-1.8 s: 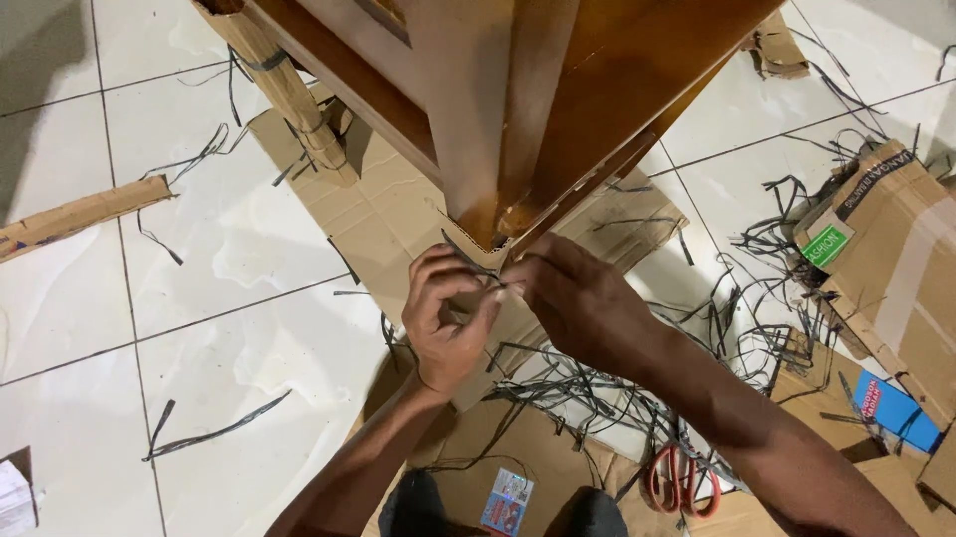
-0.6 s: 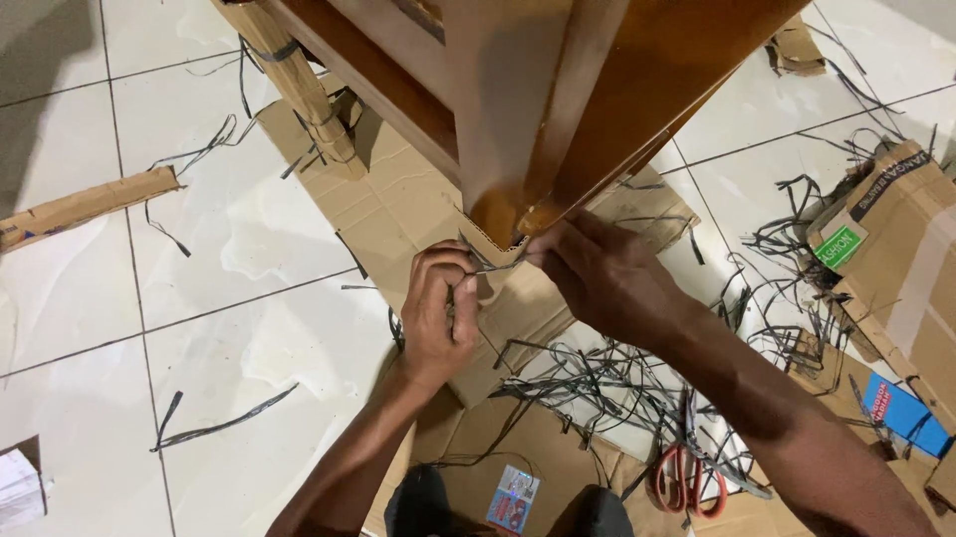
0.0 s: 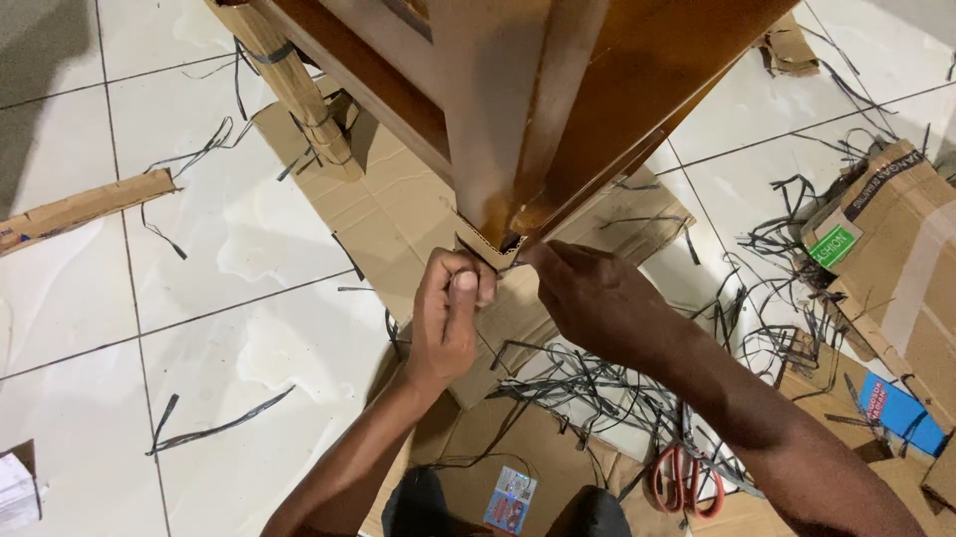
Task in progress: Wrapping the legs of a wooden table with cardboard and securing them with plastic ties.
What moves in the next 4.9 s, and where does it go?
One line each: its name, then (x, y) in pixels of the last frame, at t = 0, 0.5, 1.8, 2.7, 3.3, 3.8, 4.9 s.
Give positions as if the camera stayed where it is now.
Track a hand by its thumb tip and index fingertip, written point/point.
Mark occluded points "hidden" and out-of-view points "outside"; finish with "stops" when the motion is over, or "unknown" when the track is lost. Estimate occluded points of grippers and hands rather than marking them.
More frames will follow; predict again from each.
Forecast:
left hand: (463, 274)/(479, 292) (469, 269)/(481, 287) (431, 244)/(445, 268) (467, 306)/(484, 322) (478, 302)/(489, 320) (489, 285)/(500, 273) (486, 280)/(497, 275)
right hand: (537, 283)/(538, 285) (537, 253)/(528, 271) (533, 262)/(520, 277) (544, 276)/(520, 265) (503, 289)/(492, 277) (508, 279)/(502, 281) (508, 286)/(505, 274)

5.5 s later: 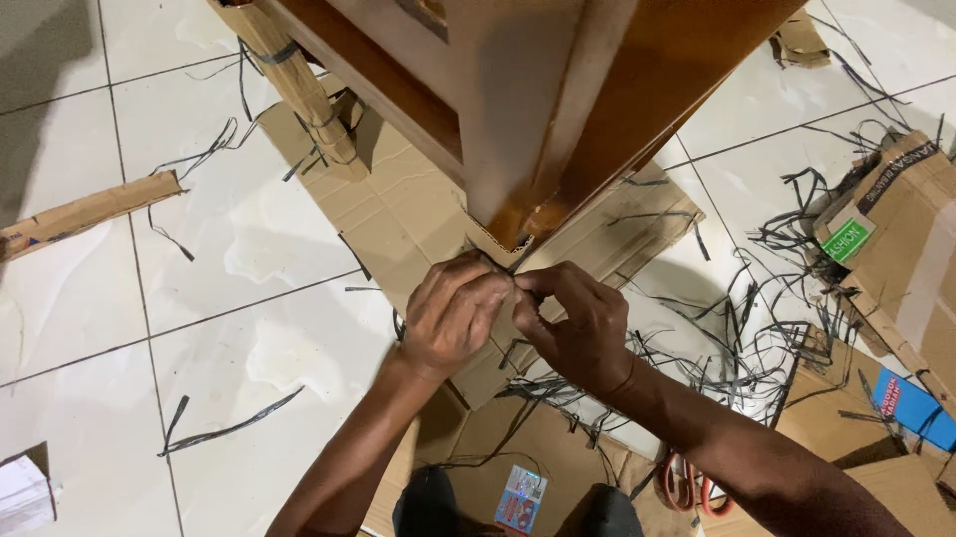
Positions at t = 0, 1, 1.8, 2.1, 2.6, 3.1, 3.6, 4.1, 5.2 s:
left hand: (501, 284)/(508, 280) (499, 286)/(503, 275) (491, 271)/(494, 268) (493, 272)/(491, 268) (506, 288)/(514, 290) (513, 279)/(514, 292) (512, 274)/(516, 296) (514, 275)/(520, 287) (507, 292)/(485, 238)
right hand: (519, 289)/(518, 286) (517, 292)/(513, 282) (528, 292)/(531, 288) (524, 309)/(530, 312) (521, 309)/(527, 322) (510, 318)/(518, 335) (504, 339)/(512, 351) (503, 345)/(514, 362) (581, 410)/(585, 415)

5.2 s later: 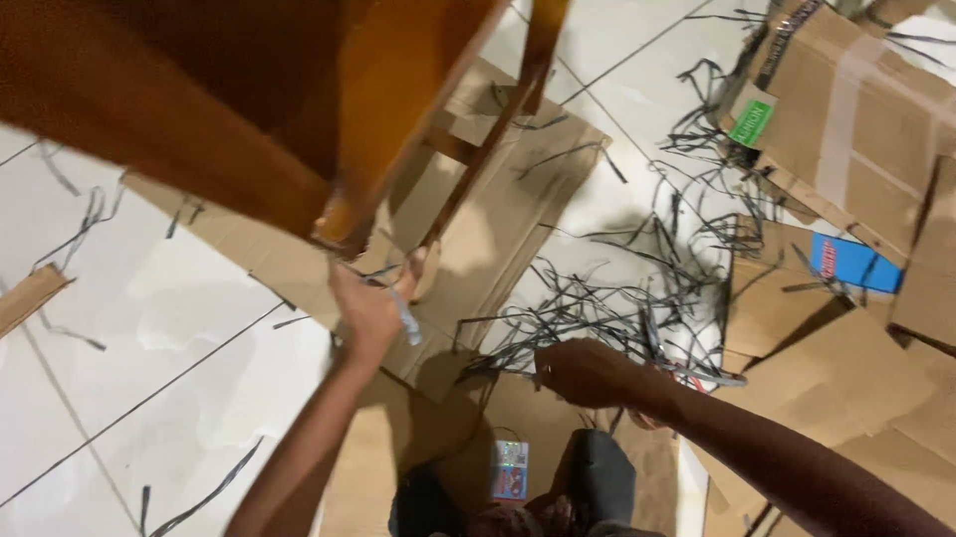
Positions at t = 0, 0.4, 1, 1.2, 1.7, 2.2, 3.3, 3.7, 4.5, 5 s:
thin black plastic tie: hidden hidden hidden (710, 263) (602, 284) (569, 274) (524, 227) (460, 240) (343, 265) (350, 266)
left hand: (428, 280)/(388, 234) (446, 390)/(439, 363) (590, 365)/(597, 353) (587, 343)/(595, 332) (605, 285)/(596, 275) (561, 237)/(561, 245) (413, 300)/(344, 268) (404, 276)/(363, 225) (392, 242)/(396, 250) (362, 260)/(373, 264)
right hand: (536, 370)/(544, 372) (600, 327)/(601, 333) (733, 255)/(740, 240) (736, 243)/(727, 226) (606, 324)/(588, 304) (590, 336)/(586, 333) (532, 237)/(527, 245) (436, 231)/(439, 231) (387, 291)/(394, 254) (383, 294)/(393, 232)

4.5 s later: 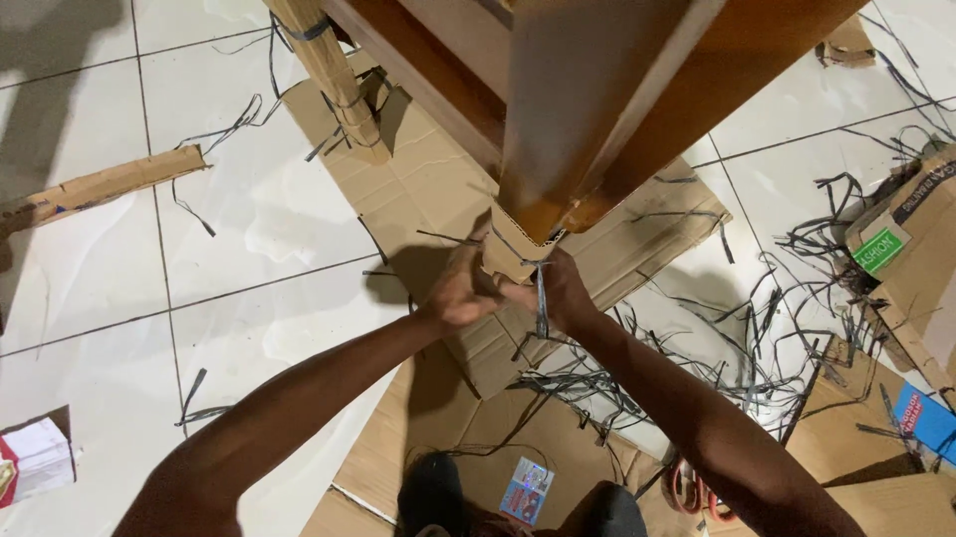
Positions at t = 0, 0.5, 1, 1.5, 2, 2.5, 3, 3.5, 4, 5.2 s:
thin black plastic tie: (456, 240) (460, 244) (504, 284) (503, 289) (499, 307) (498, 306) (496, 303) (505, 310) (509, 306) (503, 283)
left hand: (509, 236)/(509, 245) (473, 242)/(482, 250) (469, 259)/(476, 264) (475, 259)/(485, 267) (509, 292)/(511, 300) (518, 298)/(522, 304) (511, 303)/(513, 307) (511, 312)/(511, 309) (499, 304)/(501, 309) (504, 283)/(506, 289)
right hand: (486, 279)/(502, 248) (480, 280)/(508, 227) (527, 289)/(533, 262) (541, 296)/(532, 268) (516, 324)/(510, 334) (511, 347)/(508, 329) (501, 293)/(509, 296) (520, 295)/(522, 296) (522, 307)/(524, 313) (517, 300)/(524, 317)

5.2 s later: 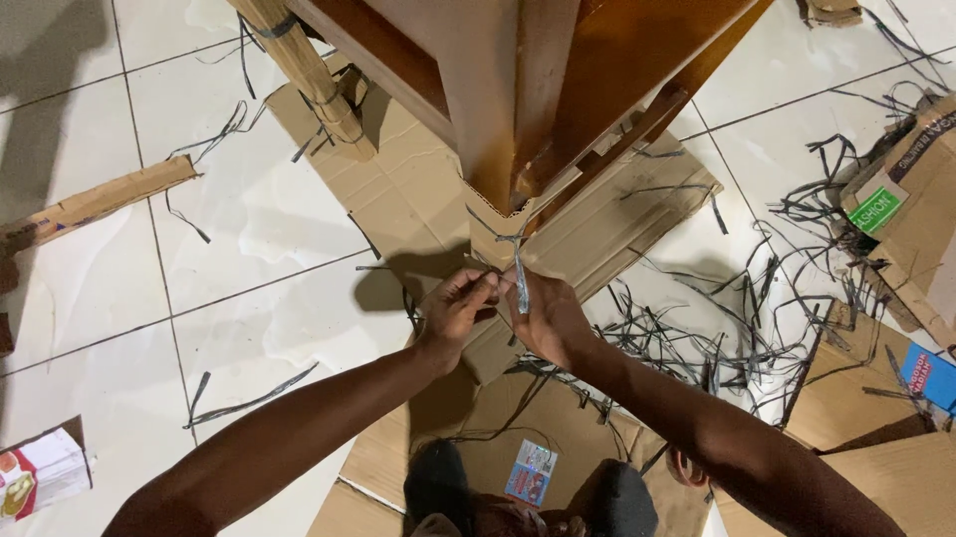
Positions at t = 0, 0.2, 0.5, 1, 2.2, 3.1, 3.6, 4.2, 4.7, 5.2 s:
left hand: (491, 271)/(495, 277) (493, 272)/(495, 277) (491, 278)/(497, 272) (491, 290)/(484, 292) (511, 278)/(509, 283) (491, 267)/(495, 283) (494, 262)/(493, 268) (490, 264)/(491, 274) (490, 262)/(491, 273) (475, 272)/(482, 285)
right hand: (503, 285)/(512, 303) (508, 285)/(514, 294) (504, 284)/(505, 297) (510, 294)/(508, 288) (530, 291)/(530, 291) (531, 263)/(524, 275) (531, 310)/(529, 308) (535, 267)/(533, 273) (529, 276)/(530, 268) (515, 283)/(504, 277)

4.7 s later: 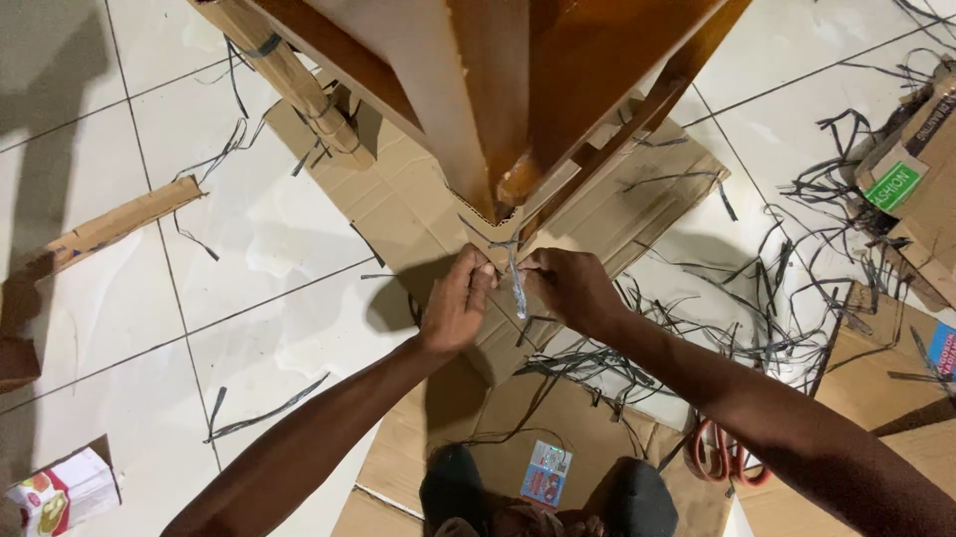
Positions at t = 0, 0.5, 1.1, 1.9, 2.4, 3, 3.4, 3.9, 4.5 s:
right hand: (530, 276)/(531, 267) (515, 284)/(504, 279) (509, 284)/(501, 285) (504, 282)/(511, 277) stops

